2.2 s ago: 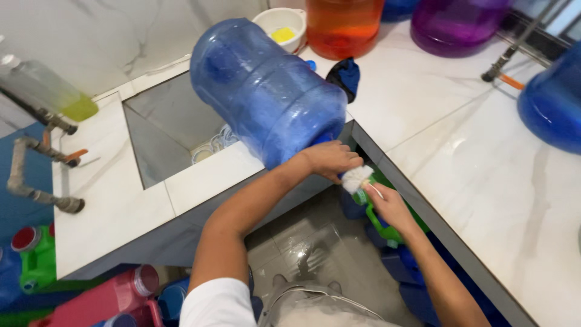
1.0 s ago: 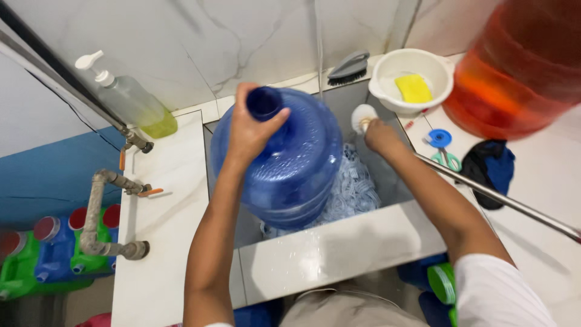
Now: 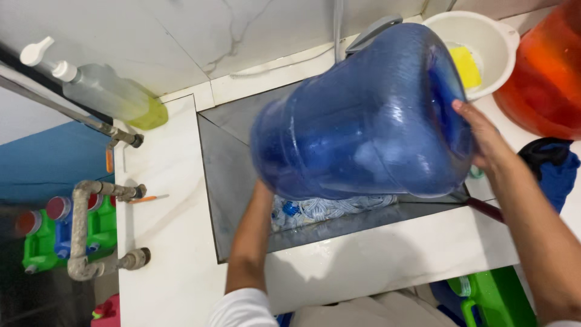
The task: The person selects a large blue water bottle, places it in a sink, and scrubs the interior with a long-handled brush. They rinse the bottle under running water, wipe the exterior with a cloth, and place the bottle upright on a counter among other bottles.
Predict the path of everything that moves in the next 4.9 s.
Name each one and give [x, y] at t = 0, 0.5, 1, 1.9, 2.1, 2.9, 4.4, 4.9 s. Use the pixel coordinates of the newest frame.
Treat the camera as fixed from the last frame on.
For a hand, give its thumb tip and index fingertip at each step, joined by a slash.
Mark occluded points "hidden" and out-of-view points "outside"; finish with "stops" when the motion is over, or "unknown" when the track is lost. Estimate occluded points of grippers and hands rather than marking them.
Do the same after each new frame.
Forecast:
large blue water bottle: [359, 123] [391, 158] [367, 156] [329, 151] [331, 144] [352, 159] [354, 156] [330, 146]
grey scrub brush: [372, 35] [372, 35] [372, 35] [372, 35] [372, 35] [352, 45] [394, 137] [389, 109]
left hand: [265, 132]/[285, 131] [326, 149]/[345, 152] [307, 152]/[319, 164] [195, 137]/[190, 133] [315, 112]/[293, 100] [356, 122]/[335, 104] [331, 144]/[310, 121] [297, 138]/[275, 120]
right hand: [451, 105]/[439, 102] [447, 136]/[462, 134] [406, 142]/[430, 135] [326, 85]/[321, 83] [327, 78]/[323, 84] [339, 61]/[349, 41] [369, 151]/[363, 138] [369, 116]/[384, 104]

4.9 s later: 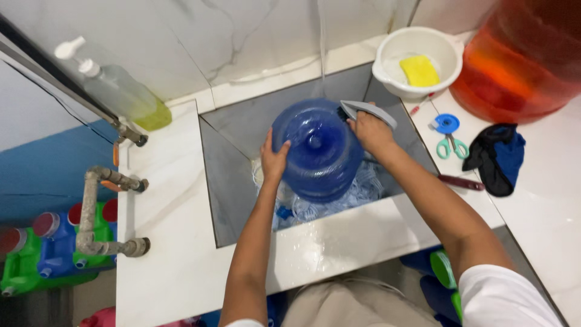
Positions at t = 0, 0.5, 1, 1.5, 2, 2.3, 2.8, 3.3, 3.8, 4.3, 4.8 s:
large blue water bottle: [318, 150] [295, 161] [311, 145] [312, 154] [298, 150] [310, 151] [309, 152] [299, 154] [307, 152] [327, 152] [347, 143]
grey scrub brush: [368, 114] [333, 48] [342, 52] stops
left hand: [288, 143]/[267, 128] [262, 168]/[238, 167] [279, 137]/[255, 134] [309, 124]/[285, 107] [301, 121]/[277, 113] [320, 131]/[303, 111] [320, 138]/[307, 117] [308, 133]/[287, 120] [307, 126]/[290, 111] [299, 125]/[273, 138] [174, 152]/[138, 161]
right hand: [351, 122]/[363, 112] [329, 61]/[331, 53] [312, 84]/[309, 96] [308, 88]/[305, 94] [308, 88]/[306, 95] [306, 84]/[304, 92] [304, 80]/[302, 89] [302, 81]/[301, 90] [302, 75]/[300, 84] [317, 102]/[319, 98] [373, 129]/[375, 111]

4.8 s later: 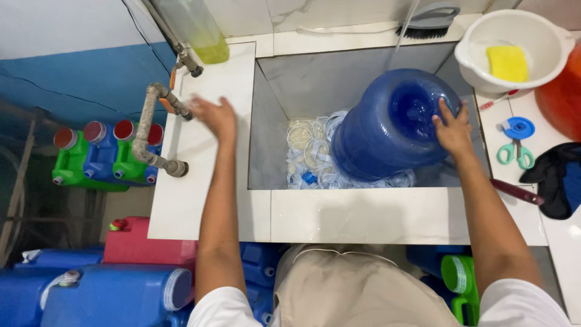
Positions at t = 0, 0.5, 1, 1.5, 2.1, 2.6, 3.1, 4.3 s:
large blue water bottle: [397, 124] [364, 124] [378, 131] [399, 77] [372, 64] [384, 41] [332, 38] [344, 42]
orange valve lever: [167, 105] [182, 107] [199, 115] stops
left hand: [225, 91]/[191, 91] [197, 105]/[184, 97] [332, 106]/[335, 110] [316, 29]/[331, 28] [277, 96]/[298, 107] [279, 84]/[306, 82] [289, 84]/[320, 75] [299, 85]/[330, 79]
right hand: [430, 116]/[439, 97] [388, 119]/[391, 101] [401, 128]/[441, 113] [497, 44]/[500, 40] [408, 80]/[375, 84] [409, 59]/[375, 57] [419, 29]/[389, 27] [393, 63]/[376, 65]

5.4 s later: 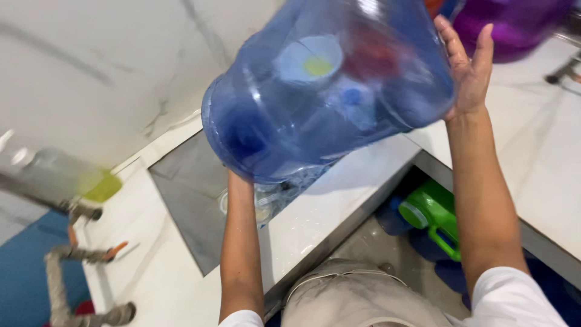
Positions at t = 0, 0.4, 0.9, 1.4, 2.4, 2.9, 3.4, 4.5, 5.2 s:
large blue water bottle: [327, 86] [502, 74] outside outside outside outside hidden hidden hidden
blue bottle cap: [346, 100] [346, 100] [346, 100] [346, 100] [346, 100] [346, 100] [346, 100] [348, 102] [242, 129]
left hand: [228, 119]/[247, 111] outside outside outside outside outside unknown
right hand: [458, 38]/[429, 21] outside/[562, 88] outside outside outside outside [563, 179]/[553, 185] [344, 104]/[348, 98] [242, 129]/[240, 128]

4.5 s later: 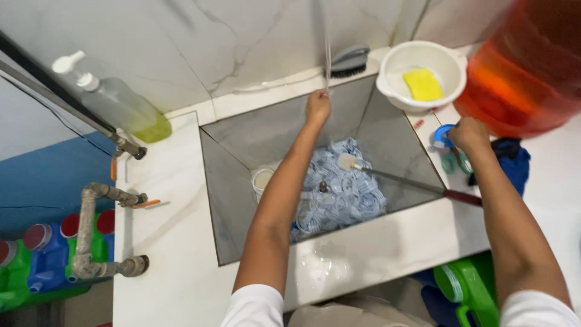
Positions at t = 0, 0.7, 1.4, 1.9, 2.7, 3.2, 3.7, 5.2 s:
blue bottle cap: [445, 136] [308, 117] [312, 114] [411, 111] outside stops
blue and black cloth: [512, 163] [512, 163] [512, 163] [512, 163] [493, 129] [341, 110] [326, 122] [445, 198]
left hand: [330, 82]/[331, 80] [304, 106]/[314, 106] [313, 112]/[309, 112] [350, 106]/[353, 104] [500, 99]/[501, 85] [302, 99]/[340, 103] [339, 130]/[338, 129] [413, 169]/[439, 155]
right hand: [436, 133]/[444, 127] [309, 118]/[307, 115] [308, 114]/[312, 103] [406, 122]/[407, 105] [464, 139]/[466, 119] [332, 97]/[325, 89] [310, 108]/[311, 99] [475, 175]/[490, 171]

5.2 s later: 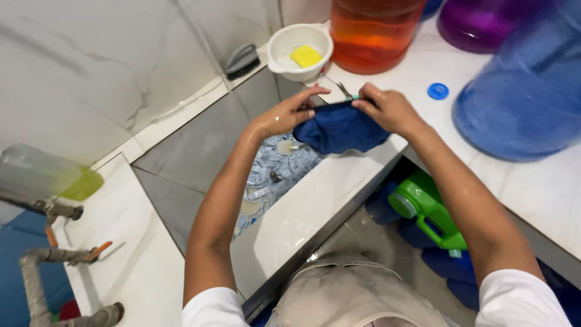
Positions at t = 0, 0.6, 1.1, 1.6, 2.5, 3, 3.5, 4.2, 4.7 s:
large blue water bottle: [527, 95] [527, 95] [527, 95] outside outside outside outside outside outside
blue and black cloth: [340, 128] [489, 150] outside outside outside outside [516, 83] [544, 160] [457, 147]
left hand: [313, 120]/[326, 101] [499, 140]/[520, 110] outside [544, 24]/outside [546, 21]/outside [541, 24]/outside [553, 19]/outside [564, 29]/outside [554, 33]/outside
right hand: [355, 105]/[364, 98] [536, 162]/[499, 156] outside [546, 2]/outside outside outside [470, 75]/[490, 50] [504, 159]/[543, 147] [453, 161]/[447, 143]

